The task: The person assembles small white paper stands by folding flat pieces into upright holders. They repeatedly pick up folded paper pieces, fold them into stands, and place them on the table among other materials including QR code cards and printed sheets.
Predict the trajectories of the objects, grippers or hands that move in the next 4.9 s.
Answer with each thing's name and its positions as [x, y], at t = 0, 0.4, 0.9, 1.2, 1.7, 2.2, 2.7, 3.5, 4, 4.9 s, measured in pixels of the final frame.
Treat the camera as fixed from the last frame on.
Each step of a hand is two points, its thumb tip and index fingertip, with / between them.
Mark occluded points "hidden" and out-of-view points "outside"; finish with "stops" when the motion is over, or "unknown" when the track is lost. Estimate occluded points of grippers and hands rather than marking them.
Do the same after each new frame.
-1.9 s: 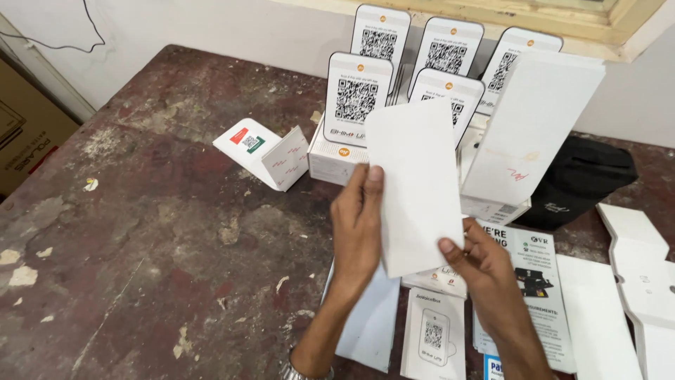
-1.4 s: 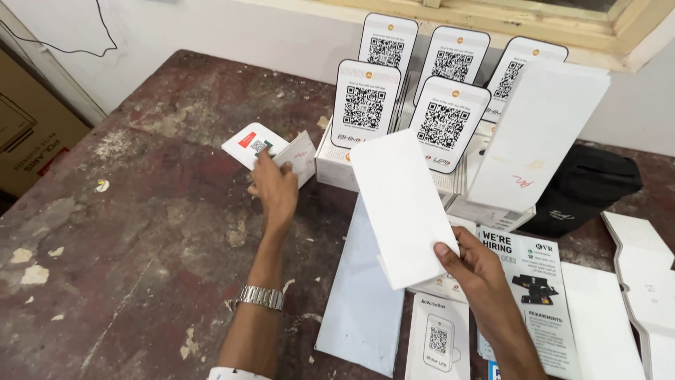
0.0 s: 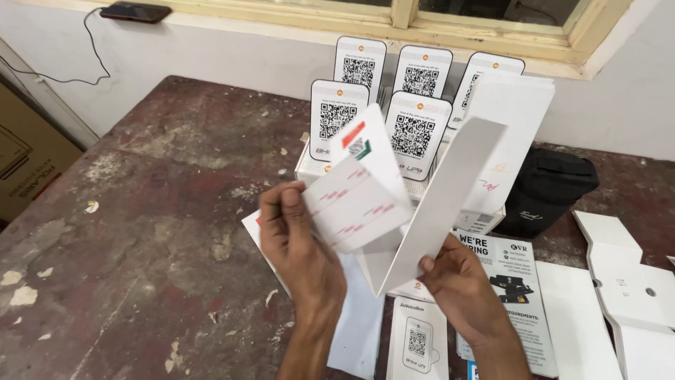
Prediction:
white folded paper stand: [443, 206] [500, 213] [491, 224] [498, 196] [444, 209] [447, 208] [411, 194] [378, 177] [381, 178] hidden
folded paper stand with QR sticker: [359, 182] [440, 178] [479, 213] [475, 163] hidden hidden hidden hidden hidden hidden
stack of white paper stands: [512, 132] [512, 132] [512, 132] [512, 132] [512, 132] [512, 132] [512, 132] [520, 163] [489, 198] [414, 202]
left hand: [290, 193]/[301, 189] [369, 197]/[373, 169] [399, 212]/[408, 210] [390, 199]/[409, 191] [425, 207]/[425, 206] [429, 211]/[430, 208] [399, 201]/[394, 189] [370, 192]/[360, 178] [374, 198]/[356, 180] [399, 195]/[393, 185]
right hand: [427, 265]/[417, 234] [469, 262]/[456, 238] [468, 252]/[456, 233] [504, 232]/[492, 213] [467, 231]/[464, 226] [469, 249]/[471, 232] [481, 240]/[471, 227] [520, 207]/[519, 199] [507, 245]/[500, 231] [446, 250]/[457, 225]

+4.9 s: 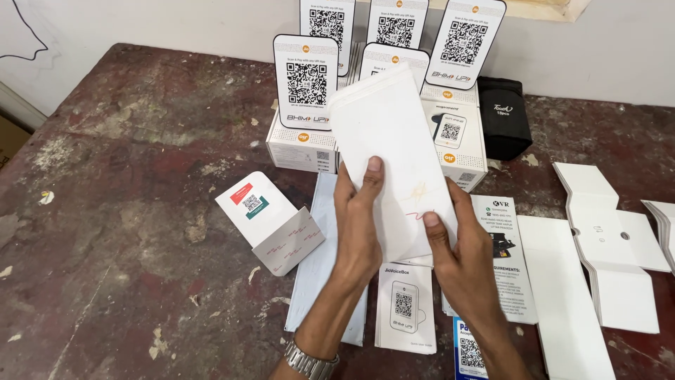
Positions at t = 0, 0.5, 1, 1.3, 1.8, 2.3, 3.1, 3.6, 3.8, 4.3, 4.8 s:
folded paper stand with QR sticker: [269, 222] [269, 222] [269, 222] [269, 222] [292, 237] [443, 210] [441, 164] [441, 168] [434, 161] hidden hidden
stack of white paper stands: [392, 164] [387, 161] [371, 144] [192, 134] [150, 135] [272, 136] [385, 178] [382, 175] [380, 168] [446, 164] [427, 191]
left hand: [376, 158]/[371, 148] [379, 165]/[365, 148] [381, 158]/[355, 146] [212, 142]/[187, 129] [162, 140]/[152, 134] [271, 144]/[273, 134] [373, 169]/[380, 173] [375, 179]/[378, 170] [374, 177]/[377, 170] [426, 190]/[406, 166] [423, 204]/[402, 177]
right hand: [429, 213]/[439, 186] [419, 220]/[430, 194] [437, 207]/[432, 183] [326, 230]/[319, 200] [353, 253]/[339, 238] [486, 224]/[493, 213] [464, 231]/[465, 227] [452, 242]/[429, 213] [463, 235]/[447, 190] [413, 231]/[428, 193] [415, 232]/[430, 200]

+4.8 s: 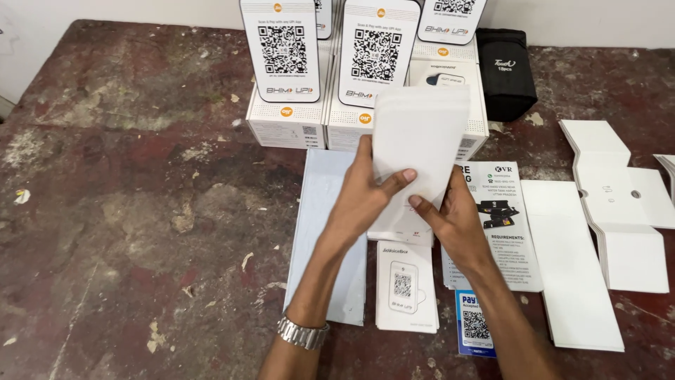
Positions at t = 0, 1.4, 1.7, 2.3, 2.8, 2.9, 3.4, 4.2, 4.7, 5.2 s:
stack of white paper stands: [418, 153] [415, 131] [535, 47] [484, 11] [478, 19] [476, 24] [468, 43] stops
black pouch: [505, 74] [505, 74] [505, 74] [505, 74] [505, 74] [505, 74] [502, 66] [522, 82] [536, 100] [527, 99]
left hand: [416, 169]/[393, 141] [403, 137]/[390, 129] [426, 132]/[433, 104] [418, 105]/[416, 74] [414, 102]/[413, 82] [416, 99]/[414, 80] [473, 135]/[489, 103] [513, 167]/[486, 126] [502, 173]/[487, 126] [491, 178]/[485, 130]
right hand: [410, 199]/[425, 165] [417, 188]/[428, 153] [506, 131]/[530, 87] [466, 76]/[481, 52] [464, 108]/[485, 69] [463, 112]/[482, 76] [528, 63]/[542, 61] [513, 114]/[545, 77] [512, 129]/[528, 98] [504, 148]/[524, 99]

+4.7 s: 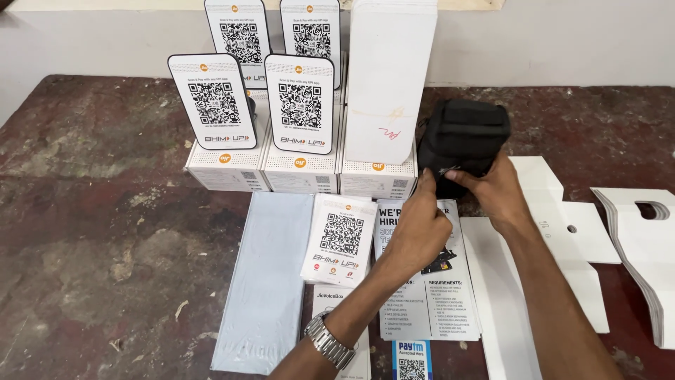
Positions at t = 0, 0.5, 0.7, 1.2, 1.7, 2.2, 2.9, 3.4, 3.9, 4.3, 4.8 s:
left hand: [435, 218]/[422, 170] [425, 223]/[422, 174] [423, 222]/[420, 170] [318, 229]/[330, 199] [312, 261]/[310, 223] [313, 274]/[309, 229] [304, 289]/[314, 238] [299, 293]/[314, 242] [330, 280]/[335, 240] [393, 332]/[404, 283] [396, 343]/[404, 297]
right hand: [445, 173]/[459, 143] [445, 190]/[461, 142] [441, 195]/[475, 138] [464, 223]/[478, 187] [364, 265]/[372, 236] [366, 263]/[371, 233] [367, 289]/[364, 252] [380, 286]/[375, 245] [412, 308]/[417, 265] [446, 358]/[437, 298] [446, 343]/[445, 297]

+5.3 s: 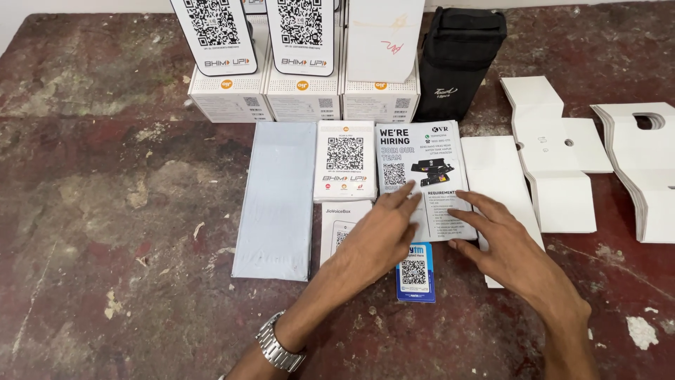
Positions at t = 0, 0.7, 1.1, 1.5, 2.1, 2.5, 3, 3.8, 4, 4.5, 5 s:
left hand: [409, 229]/[415, 197] [411, 187]/[381, 156] [408, 185]/[378, 157] [408, 177]/[375, 143] [400, 179]/[377, 144] [402, 191]/[397, 168] [384, 256]/[377, 207] [379, 262]/[379, 206] [390, 246]/[383, 201] [321, 258]/[304, 221] [325, 285]/[320, 238]
right hand: [452, 246]/[452, 212] [469, 145]/[474, 120] [460, 144]/[461, 121] [460, 144]/[465, 118] [453, 141]/[465, 112] [458, 189]/[466, 165] [463, 254]/[482, 211] [456, 249]/[467, 214] [464, 246]/[477, 209] [386, 258]/[399, 218] [370, 289]/[369, 234]

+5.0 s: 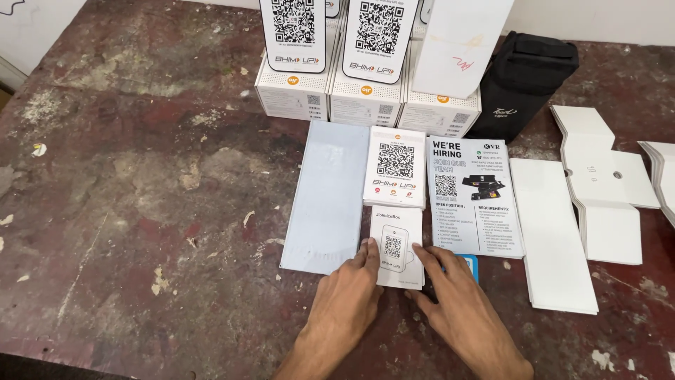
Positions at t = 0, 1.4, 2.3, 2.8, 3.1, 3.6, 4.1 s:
left hand: [367, 286]/[366, 239] [298, 173]/[297, 153] [325, 175]/[329, 148] [512, 252]/[519, 232] [532, 289]/[527, 279] [531, 289]/[530, 266] [565, 268]/[571, 229]
right hand: [412, 295]/[415, 241] [317, 276]/[306, 236] [457, 227]/[458, 202] [517, 288]/[596, 267] [525, 291]/[584, 266] [513, 293]/[587, 273] [606, 232]/[647, 231]

